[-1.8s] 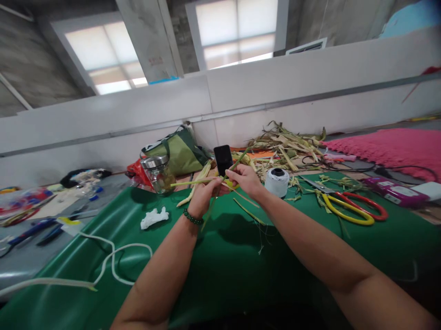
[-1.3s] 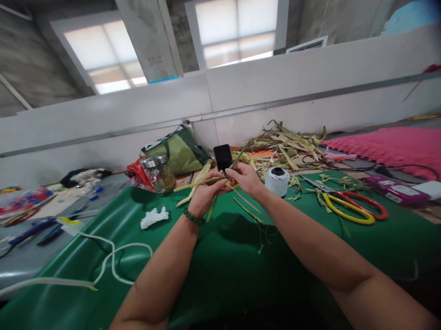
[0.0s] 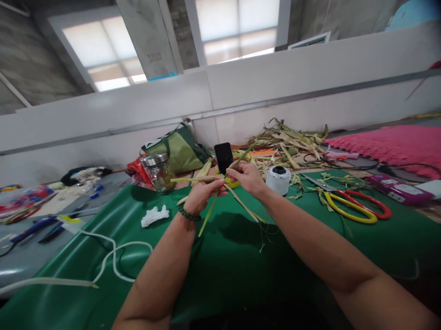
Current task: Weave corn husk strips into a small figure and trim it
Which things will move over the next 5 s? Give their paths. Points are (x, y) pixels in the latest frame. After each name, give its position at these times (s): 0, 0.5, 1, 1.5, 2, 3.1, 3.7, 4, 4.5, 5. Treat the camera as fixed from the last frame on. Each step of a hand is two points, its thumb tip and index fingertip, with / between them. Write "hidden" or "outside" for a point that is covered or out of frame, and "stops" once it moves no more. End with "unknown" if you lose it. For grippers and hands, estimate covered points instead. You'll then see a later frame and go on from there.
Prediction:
left hand: (228, 179)/(225, 182) (217, 166)/(221, 179) (226, 181)/(221, 180) (227, 179)/(223, 180) (231, 187)/(227, 185) (235, 193)/(230, 192) unknown
right hand: (223, 169)/(229, 175) (220, 186)/(226, 186) (225, 184)/(230, 187) (224, 183)/(227, 188) (223, 174)/(230, 182) (216, 189)/(217, 188) (218, 177)/(220, 183) (224, 177)/(232, 186) (214, 189)/(216, 182) (221, 177)/(222, 178)

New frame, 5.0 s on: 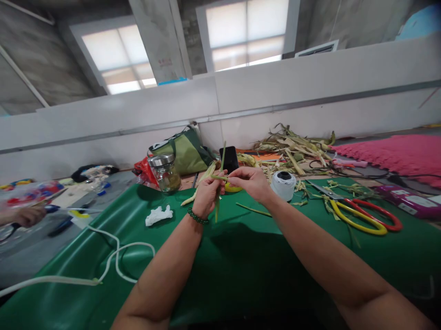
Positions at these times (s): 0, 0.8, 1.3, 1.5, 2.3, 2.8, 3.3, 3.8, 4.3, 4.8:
woven corn husk strips: (220, 178) (220, 177) (221, 182) (222, 183) (226, 183) (214, 173) (198, 168) (211, 172) (223, 179) (224, 179)
thin white string: hidden hidden (261, 199) (262, 200) (268, 212) (249, 196) (265, 206) (283, 241) stops
left hand: (229, 176)/(228, 177) (227, 177)/(226, 173) (229, 185)/(228, 180) (229, 186)/(229, 181) (229, 179)/(226, 181) (218, 174)/(213, 172) (202, 167)/(197, 168) (211, 170)/(206, 170) (228, 181)/(226, 180) (231, 181)/(227, 185)
right hand: (226, 179)/(227, 180) (229, 179)/(231, 181) (213, 202)/(213, 202) (214, 201)/(213, 202) (231, 173)/(233, 176) (227, 183)/(222, 180) (255, 179)/(252, 182) (229, 179)/(222, 176) (224, 180)/(229, 189) (234, 166)/(231, 165)

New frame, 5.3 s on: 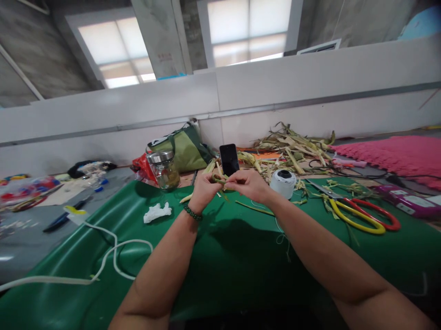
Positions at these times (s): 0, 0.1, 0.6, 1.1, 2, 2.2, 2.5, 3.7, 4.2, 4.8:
left hand: (225, 184)/(225, 184) (223, 185)/(226, 184) (224, 181)/(227, 182) (228, 180)/(225, 186) (237, 193)/(236, 199) (243, 188)/(240, 192) (234, 179)/(231, 183) (235, 181)/(232, 182) (229, 177)/(224, 177) (226, 175)/(221, 175)
right hand: (225, 184)/(227, 186) (226, 184)/(228, 187) (227, 180)/(231, 186) (224, 179)/(228, 182) (228, 177)/(225, 179) (249, 155)/(240, 157) (231, 180)/(234, 183) (229, 175)/(234, 179) (225, 182)/(235, 192) (230, 181)/(237, 187)

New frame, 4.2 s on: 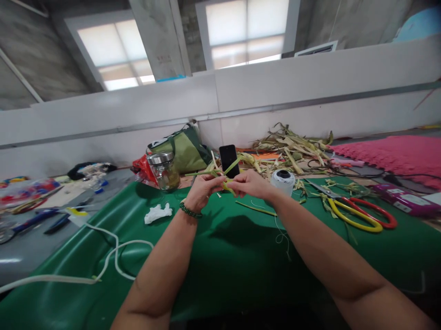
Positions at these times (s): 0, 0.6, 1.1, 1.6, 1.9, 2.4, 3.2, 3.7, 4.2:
woven corn husk strips: (223, 177) (221, 176) (226, 179) (228, 178) (233, 186) (227, 178) stops
left hand: (229, 177)/(224, 177) (226, 175)/(221, 176) (232, 175)/(228, 182) (235, 181)/(230, 180) (239, 189)/(237, 187) (233, 181)/(227, 175) (233, 177)/(231, 185) (232, 178)/(231, 188) (237, 188)/(235, 194)
right hand: (225, 182)/(235, 192) (231, 181)/(237, 188) (233, 164)/(241, 176) (230, 168)/(234, 178) (233, 167)/(241, 178) (229, 180)/(231, 181) (228, 176)/(230, 182) (227, 179)/(232, 186) (229, 181)/(230, 186)

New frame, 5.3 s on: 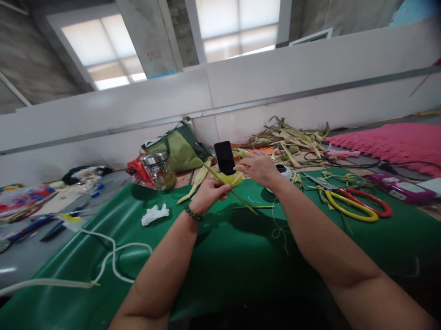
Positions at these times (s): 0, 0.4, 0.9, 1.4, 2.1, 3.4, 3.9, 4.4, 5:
woven corn husk strips: (226, 184) (221, 182) (224, 179) (224, 181) (217, 176) (215, 177) (214, 177) (222, 181) (221, 178)
left hand: (235, 187)/(232, 192) (233, 192)/(231, 198) (228, 172)/(230, 179) (233, 180)/(230, 184) (226, 172)/(224, 179) (223, 173)/(220, 175) (219, 168)/(220, 175) (228, 182)/(228, 185) (228, 178)/(225, 183)
right hand: (231, 170)/(236, 171) (222, 182)/(225, 186) (235, 157)/(244, 170) (226, 165)/(231, 179) (223, 182)/(228, 188) (212, 190)/(217, 198) (208, 191)/(217, 200) (221, 167)/(225, 175) (222, 168)/(229, 179)

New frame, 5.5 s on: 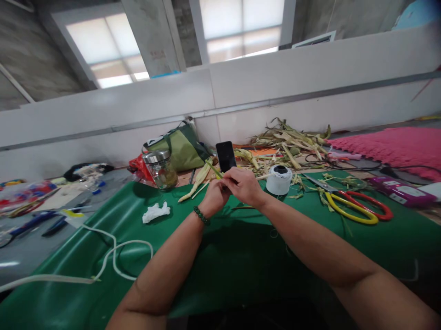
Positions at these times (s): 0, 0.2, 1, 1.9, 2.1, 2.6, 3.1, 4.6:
woven corn husk strips: (221, 179) (220, 179) (212, 172) (223, 177) (217, 172) (218, 172) (218, 172) (212, 169)
left hand: (239, 188)/(233, 193) (233, 176)/(232, 185) (215, 166)/(217, 167) (231, 183)/(229, 190) (221, 170)/(225, 176) (228, 176)/(227, 169) (226, 172)/(227, 167) (220, 171)/(221, 170)
right hand: (222, 177)/(221, 181) (228, 167)/(224, 167) (221, 174)/(226, 183) (222, 177)/(222, 179) (226, 172)/(225, 173) (228, 176)/(224, 177) (227, 175)/(223, 178) (231, 167)/(228, 174)

